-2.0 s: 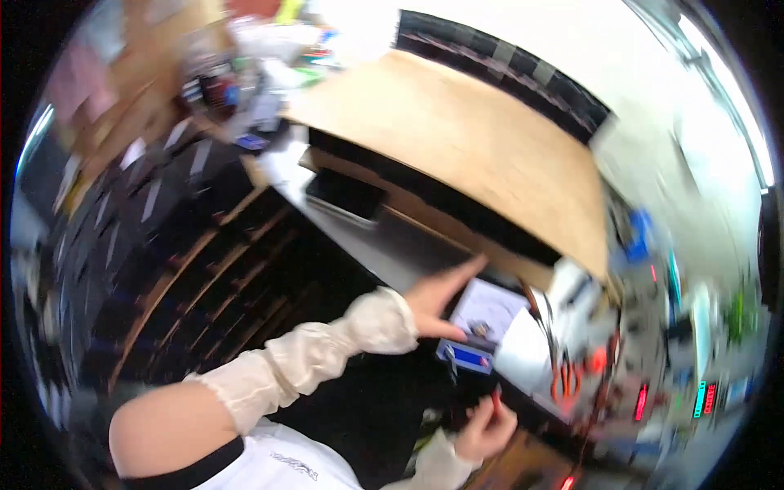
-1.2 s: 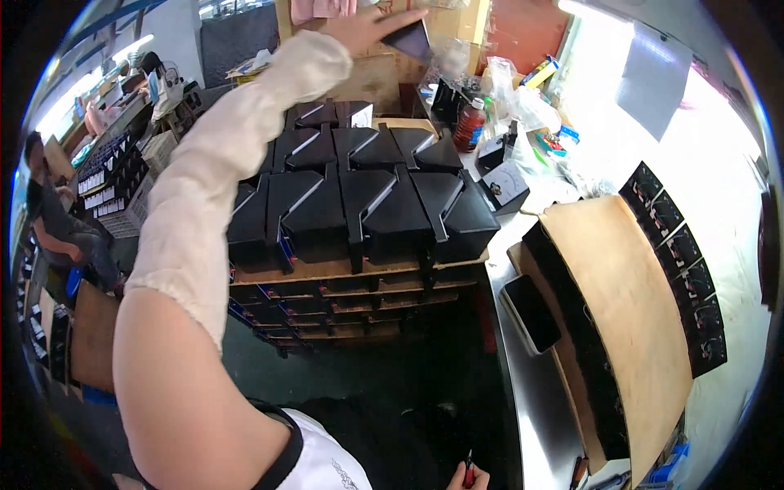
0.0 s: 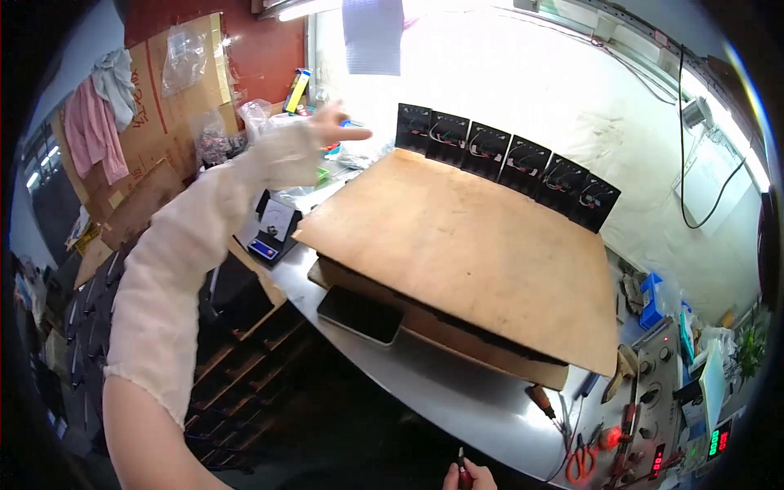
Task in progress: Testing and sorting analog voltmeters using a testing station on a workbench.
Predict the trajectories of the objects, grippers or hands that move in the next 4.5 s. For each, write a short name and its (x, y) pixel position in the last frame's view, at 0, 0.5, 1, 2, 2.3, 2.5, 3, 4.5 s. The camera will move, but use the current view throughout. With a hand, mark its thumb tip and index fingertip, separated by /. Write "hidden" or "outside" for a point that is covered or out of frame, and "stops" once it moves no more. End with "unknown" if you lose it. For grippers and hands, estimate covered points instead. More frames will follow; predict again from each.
black analog voltmeter: (413, 127) (413, 127) (400, 156) (490, 412) (486, 435) (486, 430) (488, 434) (502, 460)
black analog voltmeter: (448, 138) (448, 138) (439, 182) (459, 207) stops
black analog voltmeter: (486, 151) (486, 151) (487, 210) (518, 247) stops
red alligator clip lead: (464, 477) (492, 432) (487, 423) outside outside (454, 482) (452, 483) hidden
black alligator clip lead: (461, 461) (493, 418) (489, 409) (478, 489) (479, 489) (452, 464) (451, 465) hidden
left hand: (355, 145)/(336, 102) (450, 151)/(400, 116) (443, 213)/(401, 151) (484, 455)/(493, 450) (468, 443)/(489, 410) (466, 443)/(494, 372) (465, 444)/(494, 374) (464, 461)/(494, 428)
right hand: (454, 460)/(462, 458) (487, 421)/(494, 426) (480, 417)/(491, 421) outside (466, 489)/outside (447, 472)/(458, 476) (444, 469)/(454, 475) (440, 461)/(511, 459)

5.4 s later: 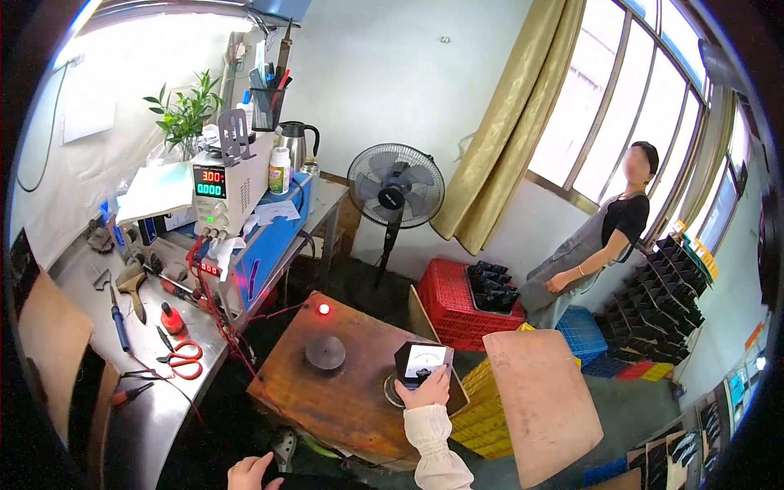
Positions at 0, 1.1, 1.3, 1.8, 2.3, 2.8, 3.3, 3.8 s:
black analog voltmeter: (423, 365) (426, 363) (420, 362) (323, 358) (318, 359) (169, 479) (145, 445) (155, 445)
red alligator clip lead: hidden hidden hidden hidden hidden (220, 479) (195, 452) (205, 451)
left hand: (277, 477)/(269, 452) outside/(267, 472) outside/(260, 471) outside/(199, 479) (230, 486)/(218, 467) outside/(116, 465) (165, 465)/(105, 432) (174, 466)/(112, 435)
right hand: (397, 383)/(446, 365) (400, 381)/(450, 362) (397, 381)/(445, 362) (346, 368)/(360, 341) (332, 362)/(339, 362) (172, 441)/(176, 454) (197, 462)/(197, 441) (204, 458)/(203, 447)

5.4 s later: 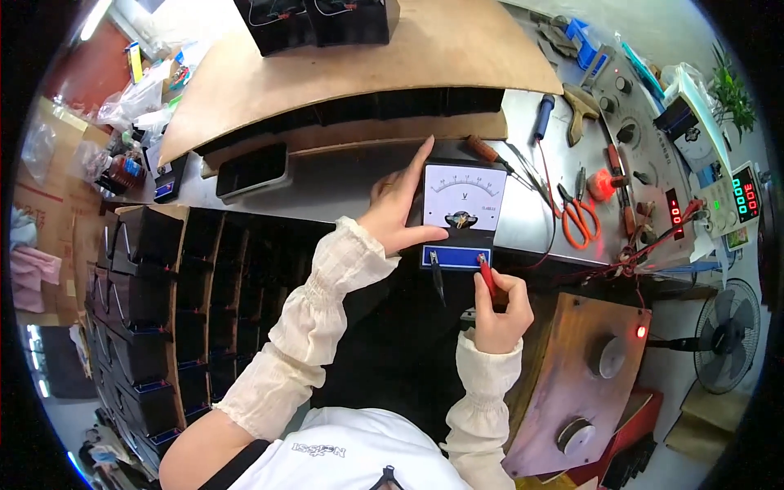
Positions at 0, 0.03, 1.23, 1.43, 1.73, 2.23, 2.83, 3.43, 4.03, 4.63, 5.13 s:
black analog voltmeter: (461, 213) (460, 213) (449, 192) (468, 193) (460, 196) (465, 200) (466, 227) (636, 344) (445, 208) (438, 198) (438, 196)
red alligator clip lead: (488, 277) (486, 278) (503, 257) (503, 249) (496, 253) (497, 259) hidden hidden hidden (470, 256) (470, 254)
left hand: (441, 240)/(427, 144) (440, 239)/(426, 143) (444, 215)/(403, 127) (450, 218)/(425, 131) (443, 223)/(419, 135) (448, 227)/(426, 138) (454, 262)/(458, 183) (452, 305)/(475, 268) (434, 244)/(393, 167) (417, 228)/(394, 146) (418, 224)/(399, 141)
right hand: (479, 278)/(492, 278) (478, 279)/(491, 279) (492, 259)/(501, 258) (498, 257)/(507, 259) (496, 258)/(505, 262) (494, 257)/(505, 263) (430, 268)/(512, 232) (611, 336)/(640, 350) (424, 254)/(487, 200) (463, 269)/(479, 258) (461, 263)/(474, 254)

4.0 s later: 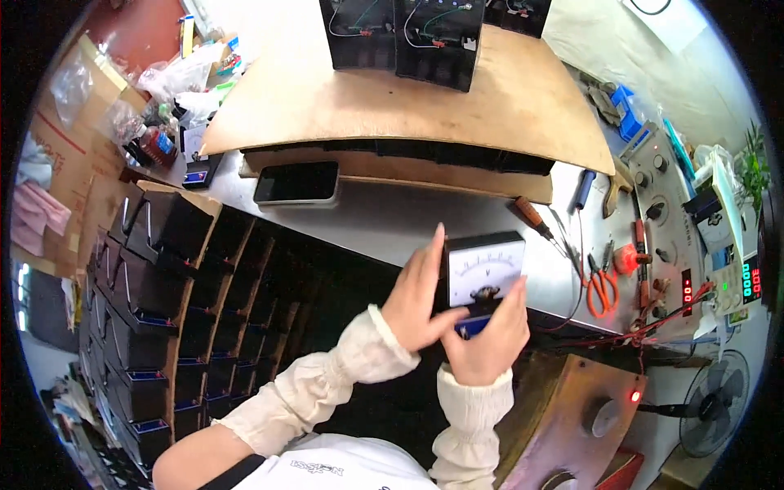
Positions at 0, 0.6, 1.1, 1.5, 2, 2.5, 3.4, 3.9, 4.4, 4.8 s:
black analog voltmeter: (483, 282) (478, 269) (478, 267) (471, 272) (84, 286) (113, 198) hidden hidden hidden hidden
black analog voltmeter: (360, 31) (360, 31) (360, 31) (360, 31) (360, 31) (360, 31) (368, 31) (368, 85) (476, 259) (486, 259)
red alligator clip lead: hidden (493, 328) (495, 327) (515, 354) (409, 342) (426, 346) (451, 351) (512, 379) (481, 369) (469, 333)
black alligator clip lead: (469, 338) (469, 338) (469, 338) (469, 338) (374, 342) (398, 342) (433, 341) (503, 368) (468, 350) (456, 313)
left hand: (464, 314)/(444, 233) (450, 293)/(446, 207) (452, 290)/(451, 203) (450, 293)/(435, 226) (100, 307)/(45, 292) (108, 201)/(92, 191) (379, 5)/outside (380, 126)/(339, 42) (448, 272)/(455, 196) (463, 278)/(464, 190)
right hand: (451, 319)/(525, 281) (484, 340)/(501, 331) (485, 335)/(498, 328) (497, 350)/(504, 348) (387, 339)/(392, 332) (451, 348)/(464, 342) (436, 346)/(447, 339) (501, 372)/(512, 366) (463, 355)/(476, 359) (453, 320)/(466, 324)

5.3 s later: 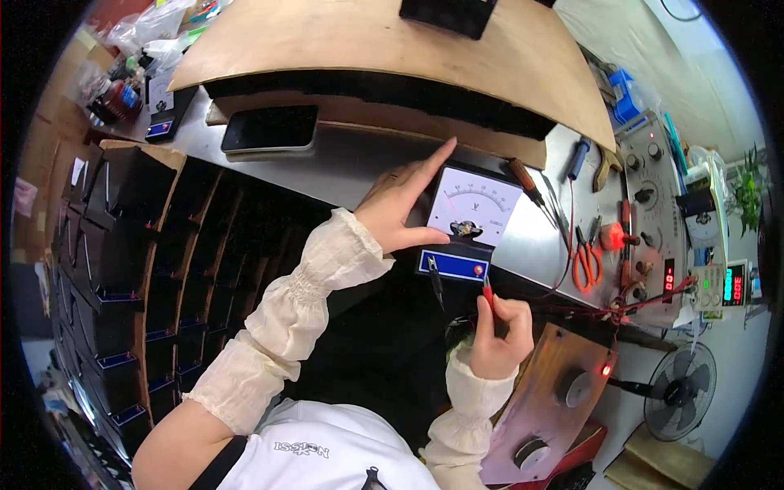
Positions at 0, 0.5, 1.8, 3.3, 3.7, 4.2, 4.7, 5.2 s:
black analog voltmeter: (468, 222) (465, 219) (543, 456) (550, 464) (470, 262) (458, 222) stops
red alligator clip lead: (489, 295) (480, 285) hidden hidden hidden (474, 289) stops
left hand: (443, 243)/(450, 143) (443, 239)/(448, 140) (453, 372)/(485, 368) (445, 366)/(474, 353) (450, 301)/(454, 222) (437, 247)/(446, 152) (439, 247)/(451, 155) (440, 246)/(454, 153)
right hand: (482, 299)/(493, 308) (472, 287)/(490, 284) (537, 445)/(545, 480) (540, 448)/(551, 472) (436, 303)/(519, 272) (458, 290)/(499, 267) (464, 296)/(490, 285) (461, 301)/(475, 295)

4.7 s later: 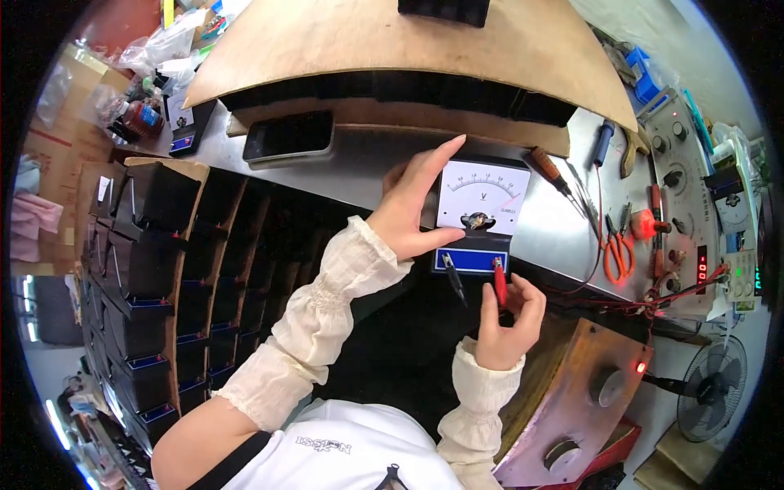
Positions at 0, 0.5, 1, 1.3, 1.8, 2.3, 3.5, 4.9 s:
black analog voltmeter: (479, 214) (479, 215) (481, 216) (472, 216) (480, 214) (478, 209) (127, 160) hidden
black analog voltmeter: (443, 11) (443, 11) (443, 11) (443, 11) (443, 11) (443, 11) (443, 11) (485, 27)
red alligator clip lead: (500, 284) (494, 285) (499, 283) (486, 286) (470, 301) (483, 343) hidden (513, 340)
black alligator clip lead: (454, 279) (454, 279) (454, 279) (454, 279) (458, 280) (468, 330) hidden (506, 332)
left hand: (457, 238)/(458, 142) (457, 236)/(462, 138) (457, 238)/(457, 140) (449, 239)/(450, 142) (460, 234)/(436, 126) (462, 239)/(435, 154) (104, 172)/(105, 166) (476, 47)/outside
right hand: (487, 288)/(513, 276) (484, 294)/(499, 286) (486, 283)/(502, 282) (476, 287)/(490, 287) (459, 296)/(474, 285) (467, 335)/(476, 329) (459, 324)/(468, 315) (503, 335)/(511, 330)

